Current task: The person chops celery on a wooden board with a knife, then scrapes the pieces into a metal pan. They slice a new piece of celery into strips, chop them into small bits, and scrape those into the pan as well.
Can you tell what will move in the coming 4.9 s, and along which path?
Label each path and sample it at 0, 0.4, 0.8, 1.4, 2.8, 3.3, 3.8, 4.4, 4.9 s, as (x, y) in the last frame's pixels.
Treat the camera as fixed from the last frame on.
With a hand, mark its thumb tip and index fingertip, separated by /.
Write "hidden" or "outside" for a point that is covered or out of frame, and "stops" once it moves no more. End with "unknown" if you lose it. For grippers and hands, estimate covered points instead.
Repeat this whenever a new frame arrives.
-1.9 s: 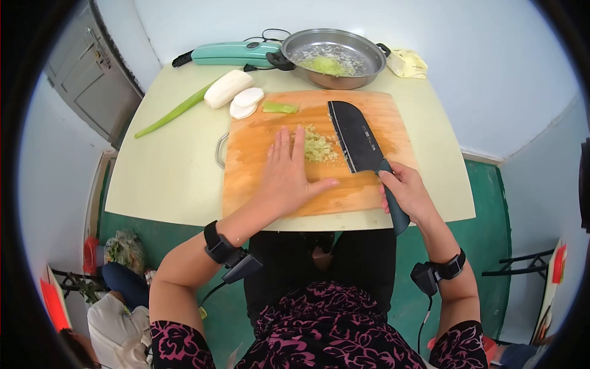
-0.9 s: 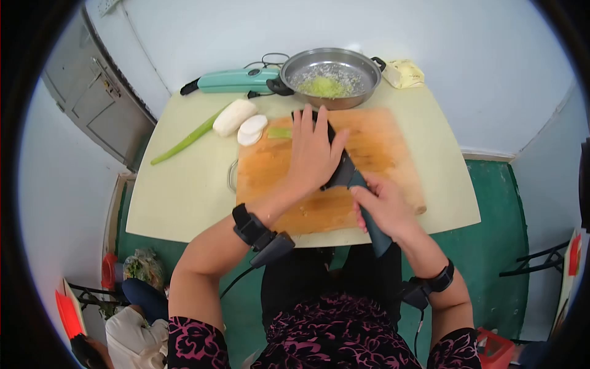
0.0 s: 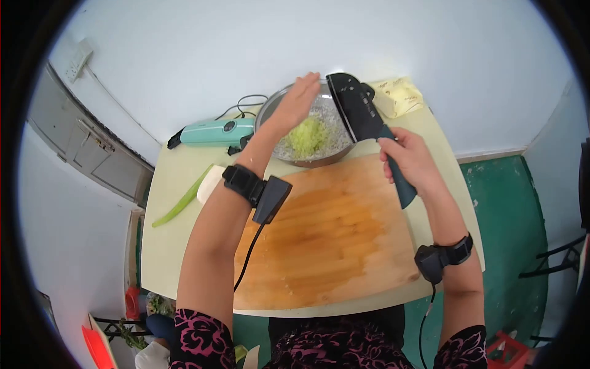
black kitchen knife: (367, 125) (361, 123) (385, 117) (369, 152) (320, 304) (310, 295) (303, 271) (309, 222) (319, 194)
flat celery piece: (267, 196) (267, 196) (267, 196) (267, 196) (216, 205) (212, 218) (210, 224) (231, 242) (303, 261)
left hand: (319, 84)/(317, 78) (316, 106)/(304, 95) (304, 93)/(299, 84) (287, 119)/(287, 97) (219, 213)/(222, 201) (217, 228)/(218, 213) (214, 233)/(215, 219) (235, 256)/(236, 240) (303, 272)/(308, 252)
right hand: (380, 140)/(376, 142) (372, 138)/(369, 141) (395, 134)/(392, 137) (383, 168)/(380, 167) (379, 304)/(342, 305) (363, 293)/(328, 294) (353, 272)/(320, 270) (354, 239)/(329, 225) (371, 235)/(345, 210)

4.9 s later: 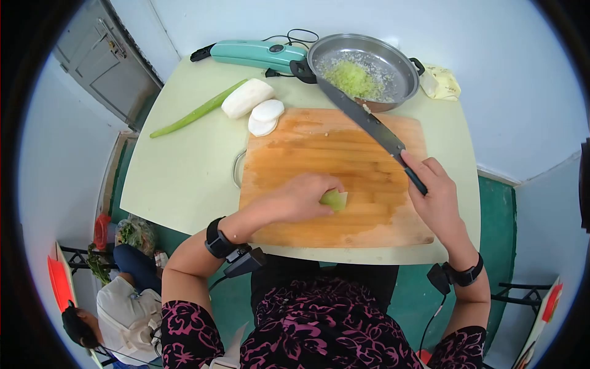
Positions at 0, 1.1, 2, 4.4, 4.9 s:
black kitchen knife: (378, 131) (405, 125) (438, 181) hidden hidden
flat celery piece: (332, 199) (323, 202) (323, 202) (367, 199) (369, 203)
left hand: (330, 211)/(340, 191) (305, 123)/(307, 116) (356, 71)/(355, 68) (359, 212)/(361, 195) (361, 207)/(356, 201)
right hand: (413, 186)/(402, 153) (417, 137)/(407, 140) (438, 213)/(432, 202) unknown

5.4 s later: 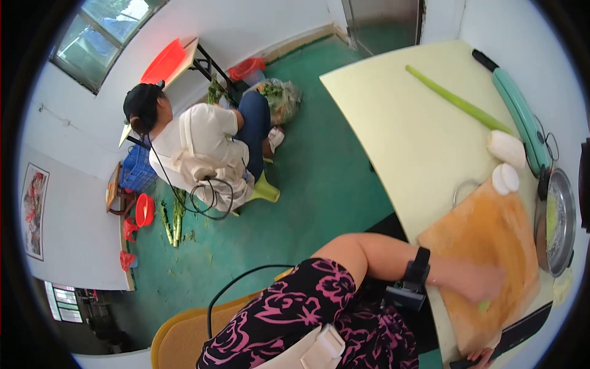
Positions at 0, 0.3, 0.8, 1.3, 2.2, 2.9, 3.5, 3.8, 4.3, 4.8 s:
black kitchen knife: hidden (520, 335) (507, 347) (502, 353) (489, 315) (473, 316) (472, 308) (485, 301) (470, 313) (480, 298)
flat celery piece: (484, 304) (482, 308) (480, 308) (481, 314) (479, 314) (478, 295) (480, 292) (478, 300) (478, 289) (477, 298)
left hand: (478, 304)/(478, 295) (476, 308)/(479, 297) (472, 301)/(487, 299) (476, 307)/(487, 308) (463, 308)/(477, 308) (456, 309)/(460, 307) (458, 309)/(463, 307) (462, 309)/(468, 307) (457, 305)/(462, 302) (463, 306)/(470, 304)

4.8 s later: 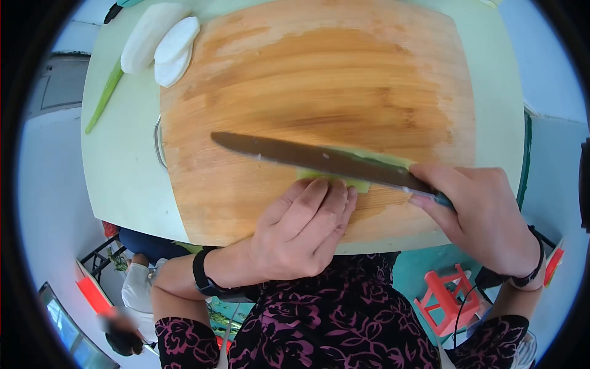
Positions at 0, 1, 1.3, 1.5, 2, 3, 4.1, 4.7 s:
black kitchen knife: (346, 165) (342, 157) (358, 198) (358, 199) (368, 201) (359, 177) (361, 168) (363, 204)
left hand: (332, 209)/(338, 197) (338, 213)/(346, 199) (328, 216)/(331, 205) (326, 217)/(328, 209) (333, 223)/(337, 211) (331, 215)/(341, 201) (336, 214)/(344, 198) (333, 219)/(334, 212)
right hand: (426, 212)/(419, 178) (417, 214)/(419, 185) (433, 239)/(436, 211) (438, 244)/(434, 208) (446, 246)/(442, 205) (426, 223)/(440, 207) (417, 220)/(423, 200) (430, 246)/(442, 229)

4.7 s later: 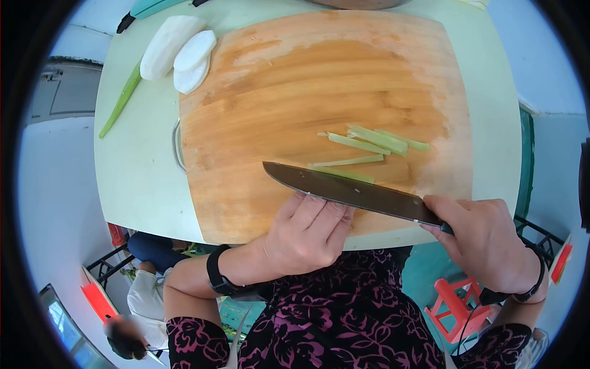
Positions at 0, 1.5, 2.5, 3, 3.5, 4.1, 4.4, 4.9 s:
black kitchen knife: (367, 196) (369, 201) (362, 202) (342, 164) (358, 204) (327, 197) (334, 198) (347, 203)
flat celery piece: (341, 173) (343, 180) (337, 179) (335, 181) (339, 185) (328, 181) (337, 187) (347, 190)
left hand: (340, 211)/(340, 203) (341, 216)/(342, 208) (334, 213)/(336, 204) (338, 209)/(342, 198) (330, 211)/(333, 203) (328, 215)/(330, 205) stops
right hand: (434, 233)/(444, 214) (442, 238)/(447, 219) (431, 239)/(440, 223) (398, 211)/(403, 191) (421, 241)/(433, 221) (401, 227)/(404, 210) (403, 232)/(419, 219) (418, 238)/(422, 218)

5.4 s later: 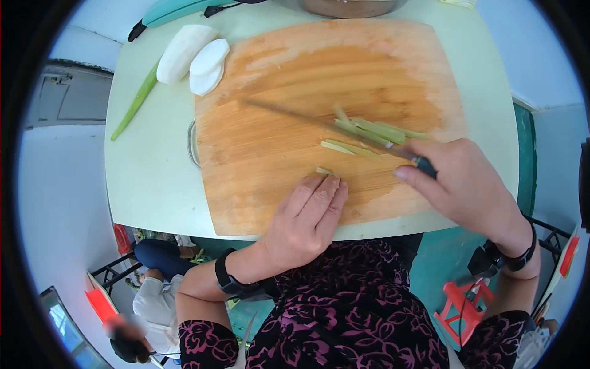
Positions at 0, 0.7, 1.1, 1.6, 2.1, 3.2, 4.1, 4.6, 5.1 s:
black kitchen knife: (346, 133) (402, 91) (392, 91) (430, 73) (447, 74) (438, 77) (436, 80) (435, 81) (431, 78)
bunch of celery strips: (369, 135) (369, 135) (369, 135) (357, 130) (359, 130) (362, 129) (366, 127) (351, 112) (342, 115)
left hand: (331, 199)/(339, 186) (304, 26)/(376, 58) (320, 40)/(366, 63) (328, 95)/(339, 89) (335, 115)/(327, 111) (344, 145)/(355, 120) (346, 134)/(351, 115) (346, 131)/(344, 99) (311, 147)/(314, 109)
right hand: (402, 176)/(412, 164) (426, 121)/(399, 138) (418, 115)/(392, 134) (447, 98)/(417, 107) (459, 97)/(429, 103) (452, 100)/(432, 111) (445, 99)/(430, 112) stops

